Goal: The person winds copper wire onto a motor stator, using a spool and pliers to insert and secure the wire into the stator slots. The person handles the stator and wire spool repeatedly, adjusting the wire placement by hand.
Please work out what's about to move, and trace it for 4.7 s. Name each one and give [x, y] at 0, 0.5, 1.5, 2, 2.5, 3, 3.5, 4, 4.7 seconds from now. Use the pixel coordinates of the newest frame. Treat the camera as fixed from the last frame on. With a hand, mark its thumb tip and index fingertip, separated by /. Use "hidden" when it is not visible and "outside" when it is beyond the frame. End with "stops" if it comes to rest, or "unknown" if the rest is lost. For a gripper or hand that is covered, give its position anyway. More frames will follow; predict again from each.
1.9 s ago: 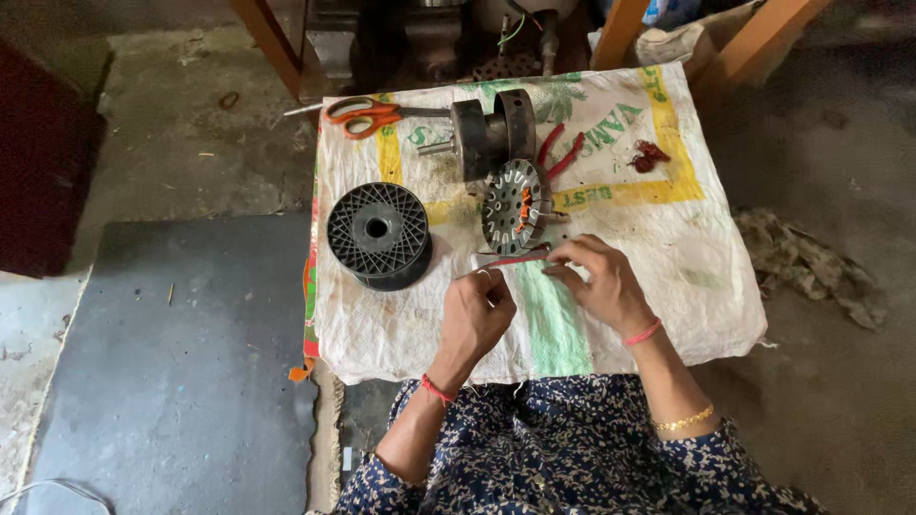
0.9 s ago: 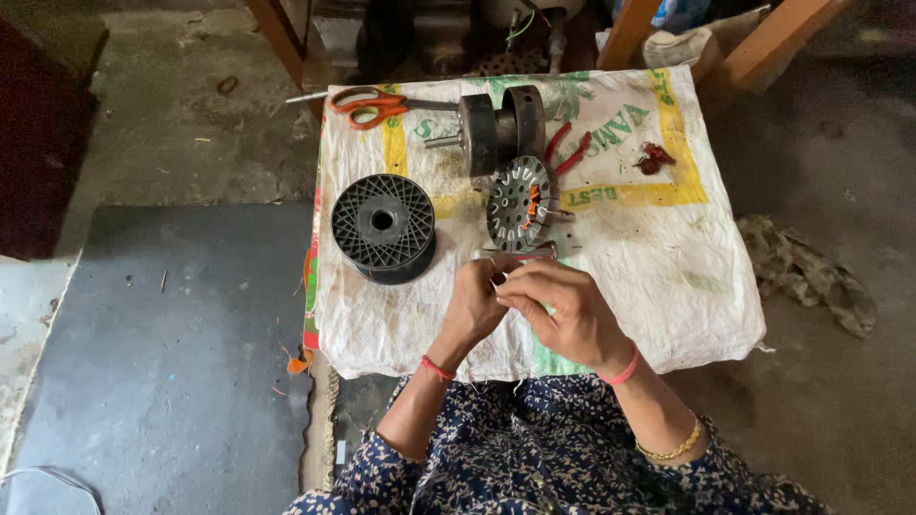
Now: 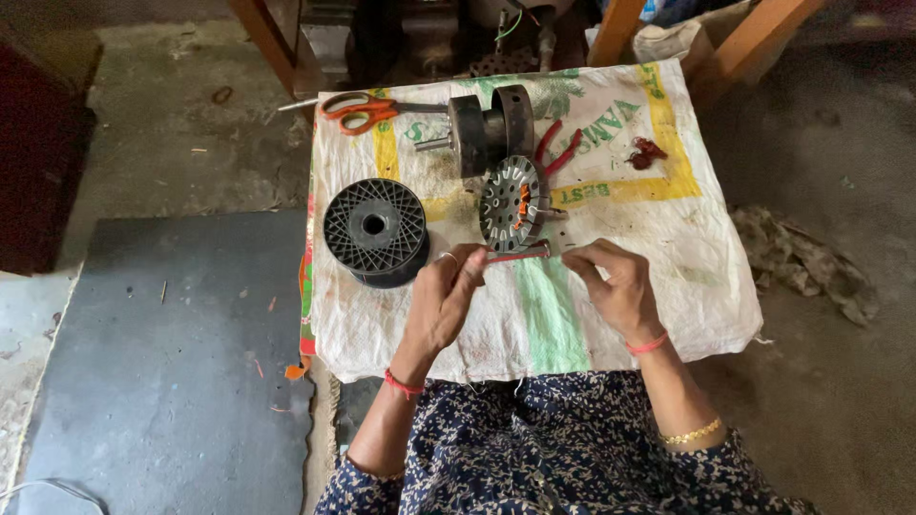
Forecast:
thin copper wire: [524, 255] [522, 261] [531, 263] [509, 290] [514, 305] [512, 316] [513, 269] [528, 277] [526, 281]
left hand: [494, 262]/[483, 247] [518, 255]/[525, 251] [512, 306]/[516, 272] [490, 333]/[487, 307] [500, 305]/[505, 255] [522, 287]/[525, 278] [511, 281]/[520, 281] [519, 288]/[526, 283] [530, 259]/[524, 252]
right hand: [565, 261]/[562, 258] [534, 285]/[533, 261] [557, 259]/[558, 256] [533, 284]/[535, 278] [516, 317]/[522, 307] [499, 355]/[506, 345] [526, 270]/[511, 248] [537, 269]/[537, 264] [536, 290]/[536, 284]

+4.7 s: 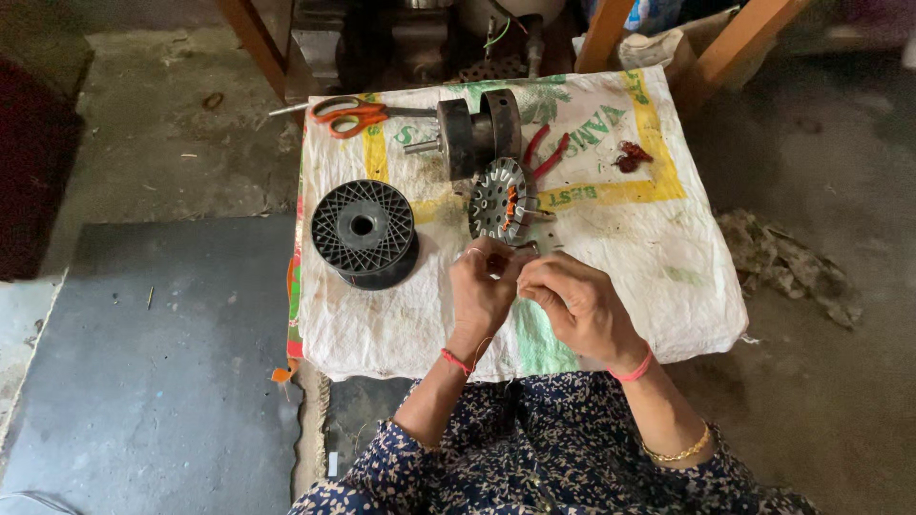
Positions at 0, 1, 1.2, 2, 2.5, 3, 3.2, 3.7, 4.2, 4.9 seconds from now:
thin copper wire: [517, 280] [524, 247] [516, 257] [513, 281] [537, 293] [478, 295] [460, 341] [486, 281] [522, 239] [504, 285]
left hand: [521, 260]/[515, 253] [547, 287]/[531, 259] [531, 294]/[495, 240] [513, 293]/[524, 297] [535, 301]/[543, 301] [492, 294]/[443, 242] [512, 303]/[504, 265] [470, 291]/[500, 317] [501, 311]/[475, 273] [494, 286]/[509, 291]
right hand: [526, 288]/[526, 282] [529, 243]/[527, 236] [526, 262]/[523, 254] [512, 285]/[506, 267] [535, 236]/[532, 229] [481, 305]/[479, 292] [458, 348]/[460, 332] [497, 276]/[494, 266] [541, 227]/[538, 226] [544, 269]/[533, 236]

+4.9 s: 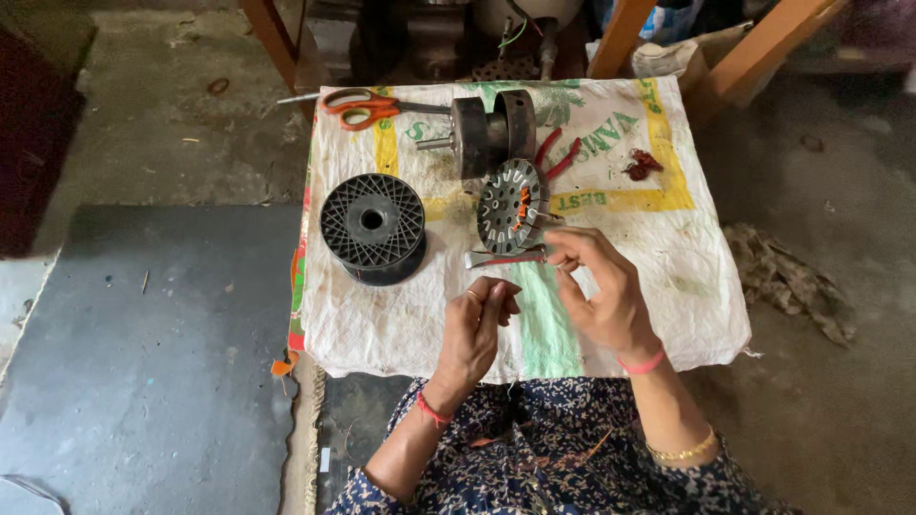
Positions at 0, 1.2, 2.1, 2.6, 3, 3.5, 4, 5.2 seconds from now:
thin copper wire: [512, 286] [518, 275] [527, 266] [538, 278] [542, 271] [512, 276] [519, 289] [524, 290]
left hand: [502, 287]/[517, 292] [517, 280]/[514, 279] [538, 313]/[510, 251] [548, 276]/[546, 259] [549, 286]/[546, 288] [529, 291]/[509, 244] [512, 286]/[519, 287] [520, 296]/[518, 295]
right hand: [554, 272]/[544, 238] [526, 278]/[526, 259] [539, 272]/[539, 265] [553, 275]/[554, 269] [535, 260]/[533, 248] [521, 276]/[520, 275] [537, 267]/[527, 240] [536, 266]/[527, 237]

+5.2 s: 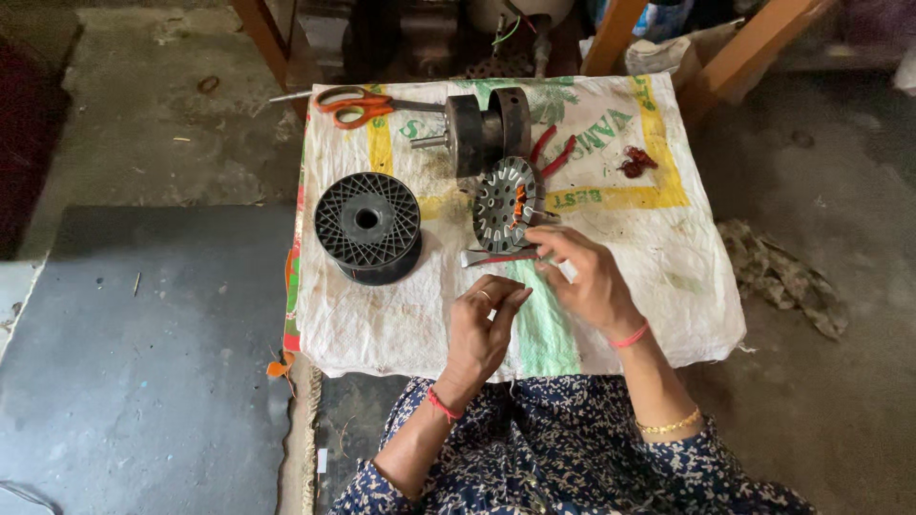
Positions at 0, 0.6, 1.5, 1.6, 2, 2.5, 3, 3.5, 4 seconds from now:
thin copper wire: [528, 288] [539, 237] [527, 275] [534, 284] [542, 259] [499, 274] [481, 271] [516, 267] [525, 251]
left hand: [524, 293]/[522, 292] [542, 301]/[509, 247] [518, 288]/[522, 291] [515, 289]/[524, 297] [508, 290]/[529, 298] [494, 281]/[476, 244] [475, 273]/[497, 281] [524, 306]/[514, 277] [539, 288]/[511, 235]
right hand: [541, 263]/[531, 234] [551, 234]/[550, 229] [522, 277]/[509, 248] [518, 277]/[513, 256] [575, 231]/[571, 230] [527, 261]/[523, 260] [543, 274]/[539, 249] [530, 265]/[527, 262] [543, 251]/[540, 244]

